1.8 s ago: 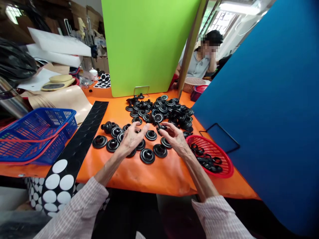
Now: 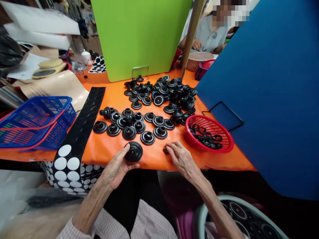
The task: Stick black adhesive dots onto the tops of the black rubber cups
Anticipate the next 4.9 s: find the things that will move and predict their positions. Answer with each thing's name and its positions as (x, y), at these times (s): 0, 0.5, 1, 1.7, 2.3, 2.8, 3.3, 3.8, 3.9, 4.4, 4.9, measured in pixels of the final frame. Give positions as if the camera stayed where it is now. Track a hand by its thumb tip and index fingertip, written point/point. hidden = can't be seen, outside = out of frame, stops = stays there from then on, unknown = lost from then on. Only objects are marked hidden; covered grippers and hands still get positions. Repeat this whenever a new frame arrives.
black rubber cup: (134, 152) (138, 153) (138, 154) (138, 136) (125, 113) stops
black rubber cup: (159, 121) (159, 121) (159, 121) (159, 121) (157, 118) (135, 153) (137, 153) (139, 153) (138, 153) (139, 148) (138, 151)
small black ring: (166, 150) (150, 156) (145, 159) hidden hidden hidden hidden hidden hidden hidden hidden
small black ring: hidden hidden hidden hidden hidden (196, 130) (179, 139) (149, 161) (149, 161) (143, 160) (140, 156)
left hand: (132, 146)/(136, 149) (140, 153)/(143, 150) (145, 158)/(144, 152) (144, 138)/(140, 129) (149, 121)/(149, 121) (134, 147)/(138, 149) (138, 150)/(141, 149) (142, 152)/(144, 150) (140, 151)/(142, 149) (141, 145)/(141, 144) (141, 150)/(142, 147)
right hand: (170, 148)/(167, 150) (152, 161)/(150, 153) (146, 164)/(144, 151) (162, 141)/(159, 135) (159, 120)/(157, 118) (194, 135)/(195, 136) (181, 142)/(180, 135) (161, 155)/(158, 150) (158, 158)/(154, 150) (149, 162)/(148, 152) (147, 157)/(147, 150)

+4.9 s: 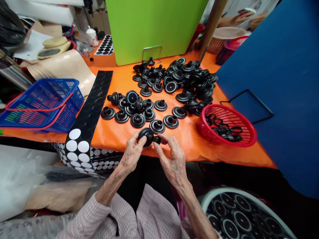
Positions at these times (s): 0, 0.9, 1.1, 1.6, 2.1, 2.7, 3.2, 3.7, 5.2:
black rubber cup: (146, 137) (151, 138) (151, 135) (152, 132) (143, 103) (146, 115) stops
black rubber cup: (160, 105) (160, 105) (160, 105) (160, 105) (160, 104) (141, 134) (141, 136) (134, 141) (143, 171)
left hand: (150, 136)/(151, 133) (154, 142)/(153, 135) (153, 136)/(154, 131) (152, 131)/(152, 128) (146, 102)/(140, 95) (143, 130)/(145, 131) (141, 129)/(144, 133) (138, 135)/(142, 138) (149, 180)/(149, 164)
right hand: (156, 143)/(157, 136) (154, 143)/(155, 138) (158, 138)/(156, 132) (152, 137)/(153, 134) (162, 100)/(159, 98) (217, 113)/(207, 111) (218, 113)/(215, 113) unknown

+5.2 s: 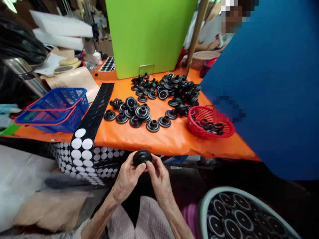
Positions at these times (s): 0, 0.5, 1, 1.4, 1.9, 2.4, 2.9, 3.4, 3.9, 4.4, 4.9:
black rubber cup: (143, 159) (147, 152) (146, 145) (137, 126) stops
black rubber cup: (171, 114) (171, 114) (171, 114) (172, 113) (146, 134) (140, 148) (138, 151) (140, 154) (140, 154) (143, 157) (146, 140)
small black ring: hidden hidden hidden hidden hidden hidden (186, 123) (165, 139) (146, 157) hidden hidden
left hand: (147, 161)/(147, 151) (152, 165)/(149, 151) (148, 148)/(147, 141) (138, 124)/(134, 118) (150, 128)/(153, 127) (141, 141)/(143, 142) (137, 146)/(139, 146) (140, 151)/(142, 149) (141, 153)/(143, 149) (144, 159)/(143, 151) (135, 140)/(130, 131)
right hand: (149, 159)/(147, 155) (154, 157)/(150, 149) (158, 144)/(155, 139) (175, 110)/(173, 108) (154, 131)/(150, 128) (197, 114)/(202, 118) (184, 121)/(184, 122) (163, 143)/(162, 140) (145, 160)/(144, 153) (144, 159)/(143, 154) (147, 141)/(146, 139)

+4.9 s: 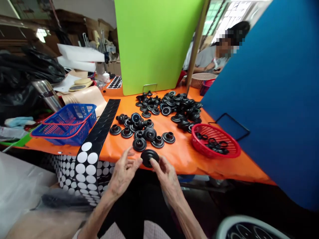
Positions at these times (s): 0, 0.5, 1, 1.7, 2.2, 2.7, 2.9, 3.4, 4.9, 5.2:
black rubber cup: (140, 144) (142, 142) (147, 140) (149, 141) stops
black rubber cup: (150, 158) (157, 141) (161, 135) (164, 136) (164, 142) stops
black rubber cup: hidden hidden hidden hidden hidden hidden hidden hidden (131, 142) (128, 149)
long strip of adhesive dots: (95, 138) (95, 138) (95, 138) (95, 138) (95, 138) (99, 145) (100, 148) (104, 149) (101, 151) (101, 151)
left hand: (140, 159)/(135, 148) (144, 144)/(138, 131) (142, 130)/(133, 122) (140, 118)/(134, 116) (95, 151)/(84, 148) unknown
right hand: (152, 160)/(150, 157) (160, 136)/(160, 135) (144, 143)/(149, 134) (147, 142)/(151, 129) (147, 144)/(152, 131) (153, 143)/(156, 136) (137, 158)/(134, 149) (107, 165)/(108, 156) (148, 164)/(147, 155) (147, 159)/(148, 163)

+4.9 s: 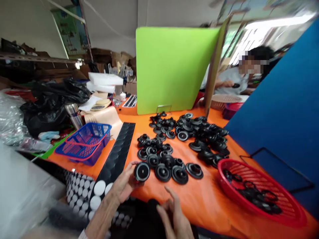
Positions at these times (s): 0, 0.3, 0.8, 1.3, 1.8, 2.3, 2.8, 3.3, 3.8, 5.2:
black rubber cup: (142, 172) (139, 182) (139, 195) (141, 197) (142, 199) (142, 199) (140, 200) (108, 155) (95, 141) (95, 141)
long strip of adhesive dots: (110, 176) (110, 176) (110, 176) (110, 176) (110, 176) (110, 176) (110, 176) (110, 176) (117, 179) (119, 168)
black adhesive dot: (154, 205) (154, 201) (148, 198) (144, 204) (143, 199) (143, 199) (140, 200) (106, 155) hidden hidden
left hand: (139, 163)/(139, 163) (141, 183)/(141, 179) (140, 201)/(142, 187) (140, 205)/(143, 188) (142, 208)/(145, 188) (143, 208)/(145, 191) (140, 200)/(140, 189) (105, 153)/(107, 145) (98, 150)/(100, 144) (107, 186)/(110, 184)
right hand: (161, 206)/(159, 193) (160, 202)/(161, 206) (152, 199)/(155, 206) (151, 200)/(153, 204) (151, 198)/(150, 200) (150, 198)/(149, 201) (148, 199)/(147, 202) (122, 196)/(123, 198) (118, 195)/(118, 193) (120, 179)/(117, 176)

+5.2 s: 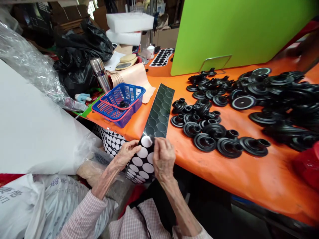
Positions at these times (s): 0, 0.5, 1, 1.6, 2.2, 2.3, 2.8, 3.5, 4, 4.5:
black rubber cup: (204, 142) (204, 142) (203, 142) (187, 153) (188, 157) (188, 158) (185, 158) (211, 150) stops
black adhesive dot: (158, 137) (182, 153) (222, 173) (199, 161) (190, 159) (191, 159) (186, 159) (205, 143) stops
black adhesive dot: hidden hidden hidden hidden hidden hidden hidden hidden (159, 150) (166, 150)
left hand: (144, 147)/(145, 145) (183, 148)/(178, 146) (210, 140)/(205, 135) (194, 159)/(194, 146) (192, 166)/(197, 152) (192, 166)/(197, 152) (191, 159)/(192, 151) (149, 143)/(139, 134) (155, 144)/(155, 141) (157, 142)/(152, 145)
right hand: (157, 142)/(152, 139) (193, 155)/(188, 157) (241, 182)/(230, 177) (215, 164)/(211, 166) (203, 162)/(198, 164) (204, 161)/(198, 164) (199, 162)/(197, 166) (207, 150)/(216, 144) (156, 154)/(158, 147) (172, 157)/(164, 150)

